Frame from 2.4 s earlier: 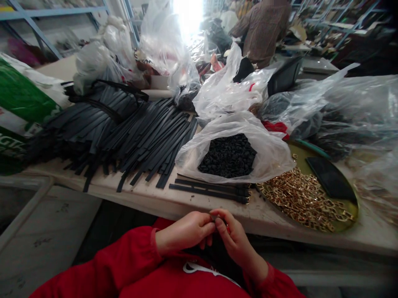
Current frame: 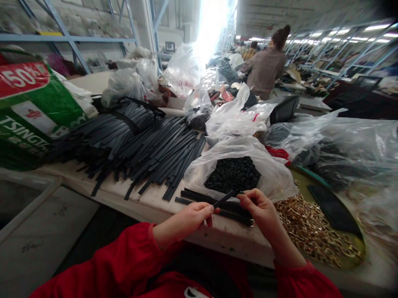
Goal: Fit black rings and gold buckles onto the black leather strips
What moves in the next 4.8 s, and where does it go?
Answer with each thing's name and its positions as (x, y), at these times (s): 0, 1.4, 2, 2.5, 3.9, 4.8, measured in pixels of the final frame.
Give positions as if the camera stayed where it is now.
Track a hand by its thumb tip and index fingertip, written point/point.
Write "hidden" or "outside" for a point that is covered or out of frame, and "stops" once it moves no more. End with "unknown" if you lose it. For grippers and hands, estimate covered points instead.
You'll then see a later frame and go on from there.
black leather strip: (215, 206) (210, 235) (140, 182) (195, 246) (193, 260) (191, 262)
small black ring: (239, 194) (234, 212) (233, 228) (221, 229) (216, 233) (226, 230)
left hand: (214, 208)/(220, 216) (206, 245)/(217, 233) (156, 213)/(157, 219) (203, 244)/(214, 255) (207, 246)/(217, 256) (192, 258)/(202, 263)
right hand: (240, 196)/(244, 202) (235, 214)/(236, 210) (233, 228)/(230, 221) (224, 228)/(225, 224) (217, 233)/(216, 228) (224, 230)/(227, 230)

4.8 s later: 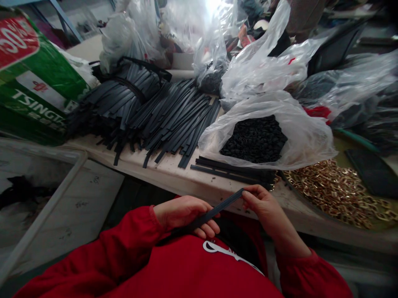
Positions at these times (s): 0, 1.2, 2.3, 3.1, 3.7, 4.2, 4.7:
black leather strip: (208, 216) (213, 200) (214, 201) (222, 196) (225, 203) (225, 206) (224, 213)
small black ring: (243, 191) (243, 192) (239, 193) (233, 197) (231, 202) (228, 206) (231, 211)
left hand: (210, 213)/(219, 217) (209, 206)/(216, 208) (210, 206)/(213, 200) (221, 198)/(220, 207) (223, 204)/(222, 208) (223, 207)/(219, 217) (223, 215)/(217, 226)
right hand: (241, 191)/(244, 192) (243, 193)/(244, 190) (238, 193)/(240, 191) (234, 196)/(228, 190) (235, 202)/(233, 201) (231, 208)/(232, 204) (235, 212)/(234, 207)

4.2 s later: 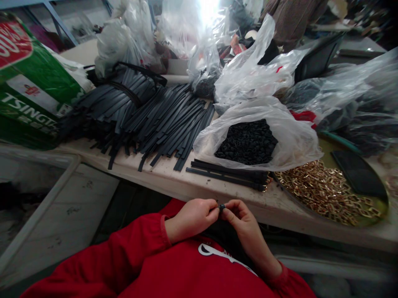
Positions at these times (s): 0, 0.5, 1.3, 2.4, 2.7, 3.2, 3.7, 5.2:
black leather strip: (219, 208) (219, 215) (227, 190) (219, 192) (217, 191) (220, 188) (218, 189) (229, 200)
gold buckle: hidden hidden hidden (226, 202) (223, 200) (222, 197) (220, 197) (221, 201)
left hand: (217, 209)/(214, 219) (217, 217)/(212, 228) (227, 191)/(225, 200) (223, 198)/(224, 202) (221, 196)/(220, 200) (221, 195)/(219, 203) (217, 195)/(216, 204) (223, 203)/(217, 208)
right hand: (224, 210)/(226, 206) (228, 213)/(228, 209) (281, 166)/(279, 167) (228, 199)/(226, 197) (225, 199)/(224, 204) (225, 199)/(226, 193) (225, 203)/(223, 195) (227, 203)/(227, 208)

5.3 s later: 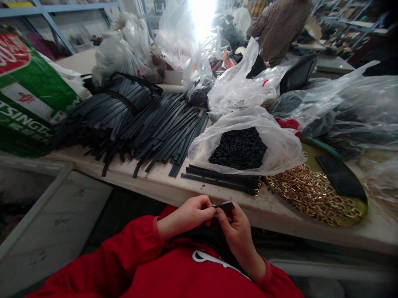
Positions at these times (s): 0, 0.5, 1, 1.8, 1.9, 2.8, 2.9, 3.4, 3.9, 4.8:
black leather strip: (223, 206) (224, 217) (215, 184) (217, 175) (216, 175) (212, 193) (214, 194) (211, 195) (217, 210) (212, 208)
small black ring: hidden hidden (238, 160) (231, 164) (224, 174) (217, 192) (218, 193) (214, 197) (220, 212) (215, 209)
left hand: (218, 210)/(211, 214) (217, 217)/(210, 222) (216, 187)/(216, 193) (214, 178)/(213, 185) (216, 178)/(216, 185) (211, 196)/(210, 204) (213, 197)/(213, 206) (209, 199)/(216, 194) (215, 209)/(214, 201) (215, 208)/(214, 204)
right hand: (219, 210)/(220, 213) (219, 218)/(219, 219) (237, 163)/(234, 165) (232, 164)/(233, 164) (228, 173)/(229, 172) (219, 193)/(221, 196) (219, 194)/(220, 192) (218, 195)/(219, 195) (225, 207)/(218, 205) (217, 205)/(213, 200)

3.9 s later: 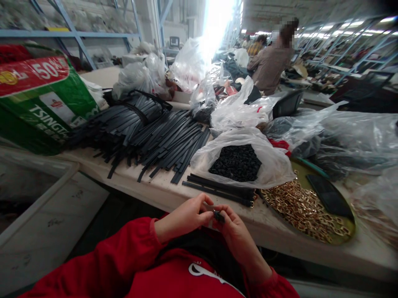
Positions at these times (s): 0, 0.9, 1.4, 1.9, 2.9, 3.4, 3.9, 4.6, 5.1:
black leather strip: (216, 214) (212, 214) (209, 213) (209, 222) (209, 234) (208, 238) (205, 250) (205, 259) (205, 252)
small black ring: (219, 217) (214, 215) (214, 215) (213, 223) (210, 236) (208, 239) (205, 250) hidden hidden
left hand: (214, 213)/(213, 207) (214, 213)/(213, 210) (211, 217)/(215, 213) (212, 225)/(215, 223) (209, 233)/(212, 227) (206, 240)/(210, 235) (203, 252)/(202, 262) (202, 258)/(197, 271) (202, 258)/(199, 267)
right hand: (223, 211)/(217, 211) (216, 211)/(213, 206) (217, 208)/(217, 209) (215, 217)/(217, 223) (214, 236)/(215, 238) (212, 238)/(210, 234) (210, 249)/(209, 252) (210, 263)/(204, 254) (211, 255)/(205, 246)

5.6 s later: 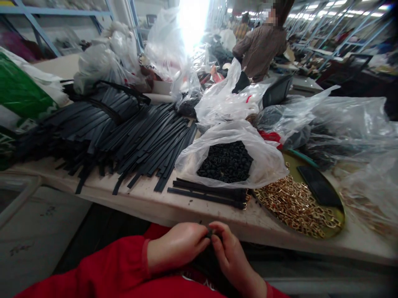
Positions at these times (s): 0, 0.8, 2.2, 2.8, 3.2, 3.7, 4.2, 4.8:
black leather strip: (210, 234) (207, 191) hidden hidden hidden hidden hidden hidden
black leather strip: hidden (166, 154) (196, 201) (202, 206) (204, 209) (201, 217) (201, 224) (211, 207)
small black ring: hidden hidden hidden (223, 196) (209, 209) (204, 217) (203, 223) hidden
left hand: (209, 239)/(207, 239) (166, 154)/(164, 155) (199, 202)/(206, 199) (196, 214)/(202, 219) (204, 212)/(202, 221) (201, 221)/(204, 226) (203, 229)/(204, 233) (208, 209)/(208, 217)
right hand: (218, 236)/(213, 227) (233, 203)/(236, 195) (237, 166)/(235, 161) (223, 200)/(225, 195) (212, 210)/(212, 212) (205, 223)/(204, 216) (207, 223)/(207, 219) (273, 189)/(271, 189)

